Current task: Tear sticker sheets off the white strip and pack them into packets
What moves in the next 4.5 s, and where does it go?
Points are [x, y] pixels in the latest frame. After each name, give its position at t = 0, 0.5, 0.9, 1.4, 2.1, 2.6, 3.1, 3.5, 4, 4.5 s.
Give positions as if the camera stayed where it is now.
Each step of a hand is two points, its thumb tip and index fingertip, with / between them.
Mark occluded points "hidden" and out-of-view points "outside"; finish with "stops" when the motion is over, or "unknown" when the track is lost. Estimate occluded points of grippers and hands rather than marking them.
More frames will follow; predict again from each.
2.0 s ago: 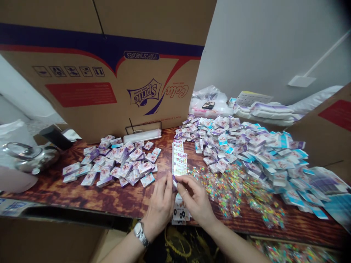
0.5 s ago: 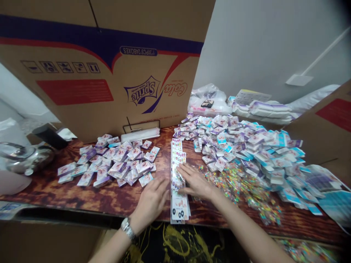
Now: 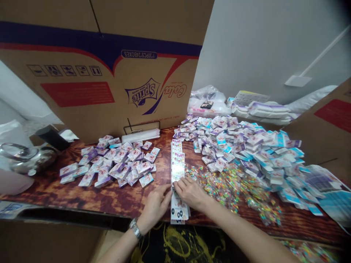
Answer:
colorful nail sticker sheet: [178, 175] [165, 193] [176, 184] [174, 185] [174, 187] [192, 149] [198, 153] [204, 157] [198, 164] [176, 181]
small purple and white packet: hidden hidden hidden hidden hidden hidden [185, 159] [172, 179] [172, 184] [169, 187]
left hand: [173, 191]/[175, 188] [167, 177]/[171, 179] [179, 196]/[182, 195] [172, 182]/[174, 186] [172, 192]/[175, 189] [174, 185]/[173, 178] [176, 185]/[178, 168] [171, 187]/[171, 170] [175, 186]/[173, 173] [170, 191]/[171, 176]
right hand: [180, 186]/[176, 184] [182, 210]/[175, 209] [184, 173]/[178, 170] [178, 203]/[167, 198] [175, 189]/[177, 192] [194, 152]/[193, 155] [191, 161]/[192, 165] [200, 159]/[198, 163] [197, 164]/[198, 163] [185, 181]/[179, 181]

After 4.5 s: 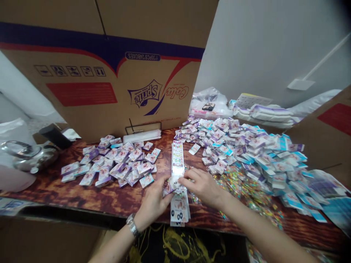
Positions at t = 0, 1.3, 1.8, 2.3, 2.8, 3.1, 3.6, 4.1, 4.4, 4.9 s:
small purple and white packet: [169, 188] [176, 185] [174, 188] [173, 187] [139, 159] hidden hidden hidden hidden hidden
small blue and white packet: [194, 149] [194, 149] [194, 149] [194, 149] [194, 149] [194, 149] [193, 159] stops
colorful nail sticker sheet: hidden [179, 162] [179, 162] [179, 162] [179, 162] [179, 162] [179, 162] [179, 165] [178, 167] [166, 192]
left hand: [171, 192]/[172, 177] [172, 196]/[177, 182] [170, 194]/[175, 181] [170, 191]/[170, 172] [149, 169]/[147, 153] [149, 163]/[145, 148] [170, 179]/[172, 167] [176, 192]/[178, 181] [177, 192]/[178, 182] [168, 174]/[173, 177]
right hand: [185, 182]/[180, 182] [181, 186]/[179, 176] [178, 186]/[172, 182] [178, 187]/[171, 180] [191, 163]/[187, 158] [195, 154]/[194, 147] [191, 157]/[191, 153] [178, 178]/[176, 162] [177, 173]/[174, 166] [181, 205]/[170, 205]

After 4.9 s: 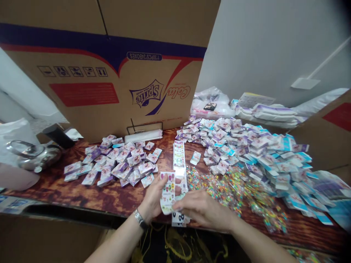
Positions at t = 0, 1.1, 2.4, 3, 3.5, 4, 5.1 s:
small blue and white packet: [195, 158] [195, 158] [200, 151] [195, 160] [179, 181] [176, 189] [181, 184]
colorful nail sticker sheet: [168, 193] [182, 186] [199, 164] [215, 154] [190, 174] [183, 182] hidden
left hand: [170, 174]/[175, 177] [177, 190]/[176, 186] [204, 158]/[206, 154] [196, 164]/[198, 162] [183, 187]/[183, 173] [184, 199]/[181, 182] [174, 188]/[179, 175]
right hand: [183, 206]/[172, 206] [179, 190]/[176, 184] [197, 168]/[196, 167] [210, 159]/[207, 158] [197, 176]/[188, 171] [190, 194]/[182, 194] [189, 182]/[186, 176]

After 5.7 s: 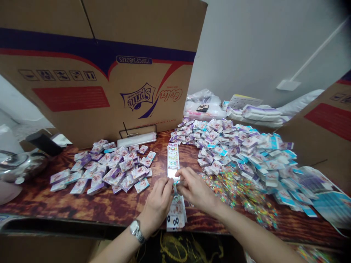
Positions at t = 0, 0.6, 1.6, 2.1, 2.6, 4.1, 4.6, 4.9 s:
colorful nail sticker sheet: hidden [174, 164] [174, 164] [174, 164] [174, 164] [174, 168] [173, 166] [172, 173]
left hand: [169, 191]/[175, 179] [173, 189]/[175, 178] [167, 193]/[173, 180] [168, 193]/[168, 175] [169, 195]/[170, 178] [177, 208]/[179, 194] [177, 208]/[180, 194] [179, 207]/[181, 197]
right hand: [182, 186]/[176, 179] [182, 187]/[176, 184] [176, 183]/[173, 182] [176, 191]/[170, 180] [176, 188]/[173, 180] [174, 178]/[171, 167] [173, 174]/[172, 172] [176, 172]/[175, 173]

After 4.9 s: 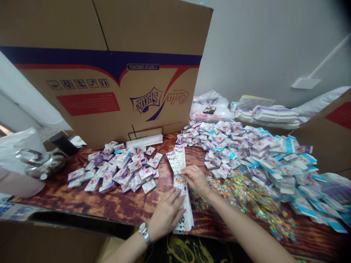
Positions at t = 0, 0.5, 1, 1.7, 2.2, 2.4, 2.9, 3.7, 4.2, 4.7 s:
colorful nail sticker sheet: [179, 175] [172, 198] [175, 194] [177, 192] [179, 196] [186, 190] [197, 159] [189, 163] [190, 162] hidden
small purple and white packet: hidden hidden hidden hidden hidden hidden [192, 167] [190, 169] [190, 170] [188, 179]
left hand: [185, 210]/[188, 200] [172, 180]/[179, 187] [180, 195]/[184, 194] [175, 190]/[182, 191] [178, 200]/[181, 198] [181, 199]/[182, 192] [184, 205]/[187, 202] [188, 196]/[188, 195] [197, 185]/[194, 179] [183, 173]/[183, 171]
right hand: [183, 175]/[182, 175] [186, 220]/[177, 219] [185, 202]/[174, 197] [181, 196]/[177, 193] [181, 199]/[182, 203] [192, 186]/[194, 190] [201, 160]/[200, 164] [193, 166]/[194, 166] [190, 163]/[191, 168] [187, 181]/[183, 182]

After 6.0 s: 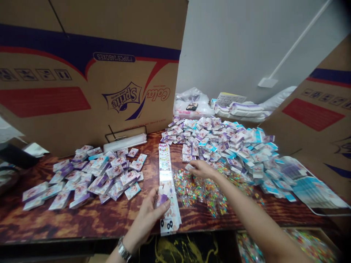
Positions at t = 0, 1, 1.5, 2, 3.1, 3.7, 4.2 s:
colorful nail sticker sheet: [189, 167] [181, 173] [175, 177] [169, 177] [168, 186] [164, 196] [160, 199]
small purple and white packet: [163, 195] [163, 200] [162, 191] [158, 191] [161, 210] [155, 205] [156, 203]
left hand: [171, 200]/[170, 188] [171, 203]/[170, 190] [170, 196]/[172, 183] [161, 199]/[164, 183] [166, 218]/[167, 192] [162, 211]/[162, 187] [157, 207]/[162, 186]

